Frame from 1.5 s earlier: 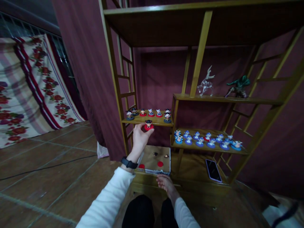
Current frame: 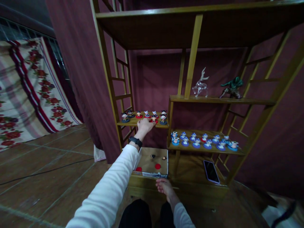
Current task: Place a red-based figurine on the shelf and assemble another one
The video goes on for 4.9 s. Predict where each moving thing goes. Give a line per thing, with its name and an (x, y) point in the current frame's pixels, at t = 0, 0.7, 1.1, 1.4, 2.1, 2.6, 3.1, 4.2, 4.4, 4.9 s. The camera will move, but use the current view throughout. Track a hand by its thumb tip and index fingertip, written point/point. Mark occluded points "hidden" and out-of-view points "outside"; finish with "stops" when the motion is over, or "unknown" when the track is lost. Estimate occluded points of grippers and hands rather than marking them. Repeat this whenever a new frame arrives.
round red base: (158, 167) (158, 167) (158, 167) (158, 167) (158, 167) (158, 167) (158, 167) (158, 166) (158, 165) (148, 160)

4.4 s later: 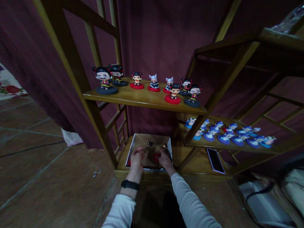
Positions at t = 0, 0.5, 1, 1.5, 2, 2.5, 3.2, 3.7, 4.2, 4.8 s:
round red base: (157, 156) (145, 153) (141, 149) (152, 153) (154, 154) (154, 155) (154, 155) (154, 155) stops
small black-haired figurine: (150, 144) (150, 145) (155, 148) (161, 153) (161, 151) (160, 151) (159, 151) (159, 151) (154, 149) (156, 151)
left hand: (143, 152)/(142, 149) (144, 153)/(143, 149) (140, 152)/(138, 146) (151, 155)/(150, 151) (153, 153)/(153, 150) (153, 152)/(152, 152) (153, 152)/(152, 153) (154, 153)/(153, 154) (153, 153)/(152, 152) (156, 154)/(153, 154)
right hand: (158, 157)/(158, 154) (153, 145)/(151, 145) unknown

